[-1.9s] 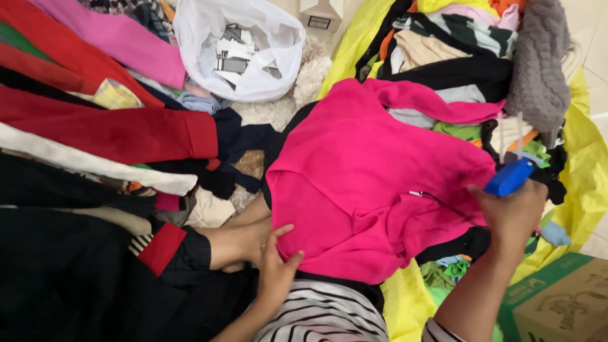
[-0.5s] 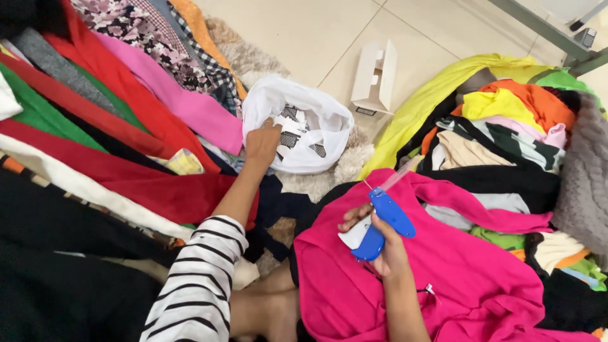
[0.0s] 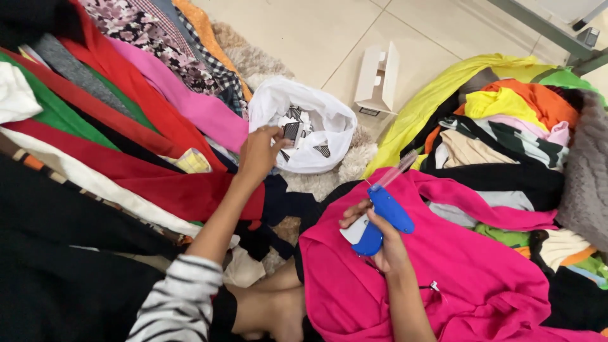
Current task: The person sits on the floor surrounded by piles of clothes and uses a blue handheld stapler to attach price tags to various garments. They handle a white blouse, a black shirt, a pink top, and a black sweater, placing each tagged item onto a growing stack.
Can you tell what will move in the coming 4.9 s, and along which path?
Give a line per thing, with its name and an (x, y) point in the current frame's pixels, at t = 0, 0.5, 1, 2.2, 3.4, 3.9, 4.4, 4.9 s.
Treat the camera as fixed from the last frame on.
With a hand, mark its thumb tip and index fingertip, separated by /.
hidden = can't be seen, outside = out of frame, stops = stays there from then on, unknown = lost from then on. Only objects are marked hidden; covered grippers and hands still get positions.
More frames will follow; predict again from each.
bright pink cardigan: (432, 264) (432, 264) (432, 264) (432, 264) (421, 267) stops
blue tagging gun: (381, 219) (379, 225) (350, 252) (389, 288) (361, 276) (358, 276) stops
striped paper price tag: (290, 131) (279, 128) (312, 211) (352, 272) (324, 270) (323, 274) stops
left hand: (286, 143)/(281, 141) (282, 145)/(279, 145) (313, 228)/(307, 229) (325, 278)/(325, 278) (317, 252)/(316, 249) (316, 257)/(311, 246) stops
right hand: (373, 210)/(362, 207) (365, 218)/(359, 215) (322, 252)/(326, 235) (358, 286)/(358, 286) (336, 287)/(337, 249) (336, 288)/(336, 250) (334, 285)/(341, 254) (333, 283)/(343, 263)

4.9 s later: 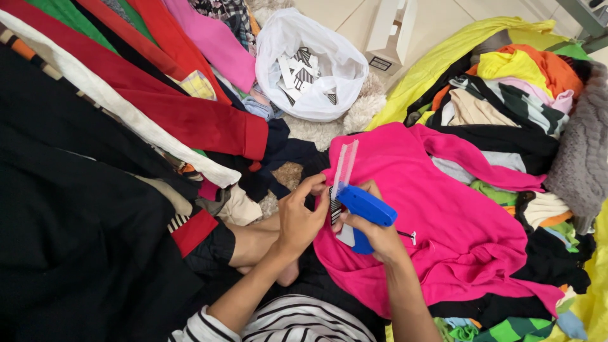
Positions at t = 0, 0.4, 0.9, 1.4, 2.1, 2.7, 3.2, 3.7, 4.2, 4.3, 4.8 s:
blue tagging gun: (365, 211) (363, 210) (372, 208) (371, 207) (378, 207) (374, 206) (370, 202) stops
left hand: (328, 190)/(327, 177) (329, 191)/(329, 176) (336, 191)/(335, 173) (338, 189)/(332, 174) (343, 194)/(339, 175) (336, 196)/(333, 179) (338, 194)/(335, 173) (340, 194)/(348, 171) (341, 195)/(350, 174) (341, 195)/(347, 169) (345, 192)/(326, 159)
right hand: (342, 215)/(353, 198) (338, 212)/(349, 197) (351, 214)/(363, 196) (351, 214)/(354, 183) (353, 209)/(355, 196) (357, 214)/(355, 193) (350, 211)/(347, 208) (347, 210)/(350, 212) (351, 211)/(355, 226) (343, 211)/(346, 213) (342, 207)/(345, 207)

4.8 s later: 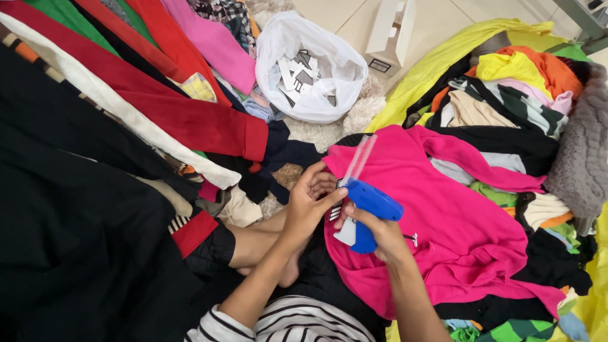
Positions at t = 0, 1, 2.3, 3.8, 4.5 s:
bright pink cardigan: (427, 220) (434, 221) (410, 219) (378, 226) (338, 254)
blue tagging gun: (369, 207) (398, 207) (437, 166) (372, 102) (372, 102)
striped paper price tag: (336, 206) (330, 193) outside stops
left hand: (346, 195)/(327, 162) (340, 187)/(317, 158) (307, 192)/(303, 177) (297, 283)/(295, 267) (212, 241)/(212, 223)
right hand: (343, 209)/(347, 209) (356, 201)/(371, 199) (402, 168)/(410, 152) (337, 172)/(343, 152) (330, 175)/(322, 172)

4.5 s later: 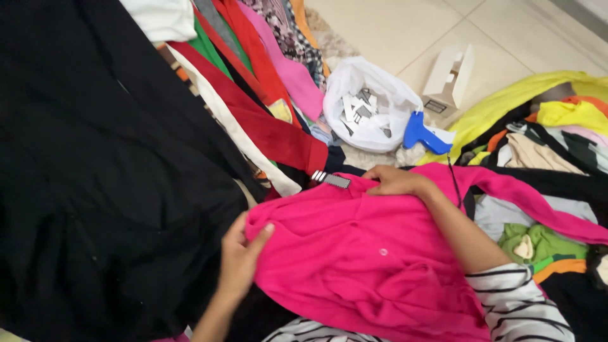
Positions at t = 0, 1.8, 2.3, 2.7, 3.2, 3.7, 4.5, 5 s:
bright pink cardigan: (380, 252) (96, 92) (137, 100) (149, 78) (149, 75) (131, 81) (257, 101) (323, 111)
right hand: (371, 194)/(364, 191) outside outside outside outside (196, 114)/(195, 77) (264, 161)/(267, 132) (210, 186)/(207, 148)

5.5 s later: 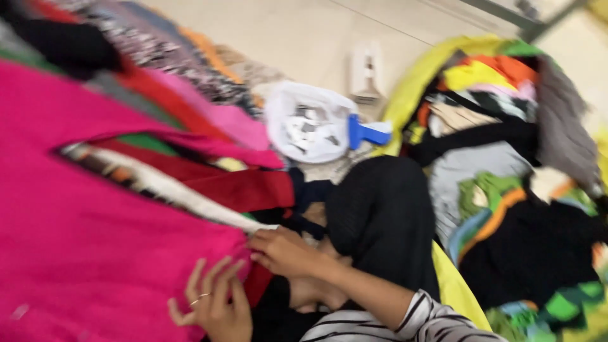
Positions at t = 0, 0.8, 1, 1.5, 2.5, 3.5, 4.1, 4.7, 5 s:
black sweater: (532, 247) (532, 247) (532, 247) (540, 241) (546, 239) (412, 224) (424, 217) (403, 224) (456, 293)
left hand: (235, 277)/(239, 266) (475, 230)/(485, 221) (480, 242)/(488, 235) (492, 261)/(487, 243) (493, 243)/(485, 238) (356, 209)/(344, 175) (403, 241)/(371, 205) (344, 270)/(336, 247) outside
right hand: (258, 257)/(247, 245) (503, 224)/(515, 227) (480, 236)/(494, 239) (512, 229)/(507, 232) (521, 225)/(513, 221) (408, 207)/(411, 174) (378, 145)/(380, 141) (487, 122)/(481, 115) (528, 256)/(510, 237)

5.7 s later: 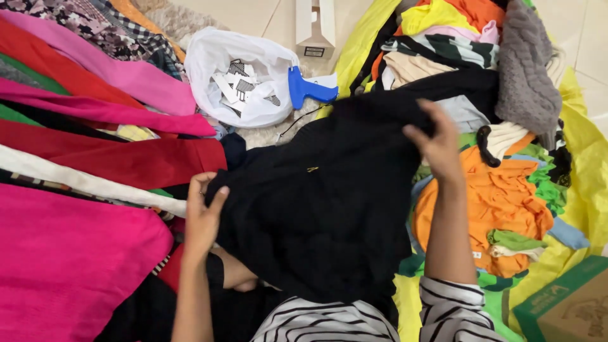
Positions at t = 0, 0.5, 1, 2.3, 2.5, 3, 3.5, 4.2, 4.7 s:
blue tagging gun: (309, 88) (309, 88) (309, 88) (304, 87) (305, 90) (322, 89) (321, 131) (307, 170) (353, 181)
black sweater: (318, 199) (326, 198) (330, 234) (321, 223) stops
striped paper price tag: hidden hidden hidden (227, 81) (225, 81) (247, 115) (272, 145) (257, 157) (306, 184)
left hand: (228, 191)/(222, 175) (326, 249)/(308, 210) (334, 295)/(345, 272) (242, 98)/(237, 92) (238, 100)/(230, 87) (240, 130)/(240, 131) (268, 163)/(265, 165) (250, 153)/(247, 149) (305, 185)/(298, 178)
right hand: (404, 136)/(420, 105) (355, 192)/(382, 169) (390, 247)/(392, 235) (316, 98)/(311, 71) (319, 101)/(312, 71) (315, 99)/(321, 80) (275, 140)/(293, 133) (264, 173)/(273, 175) (305, 197)/(310, 159)

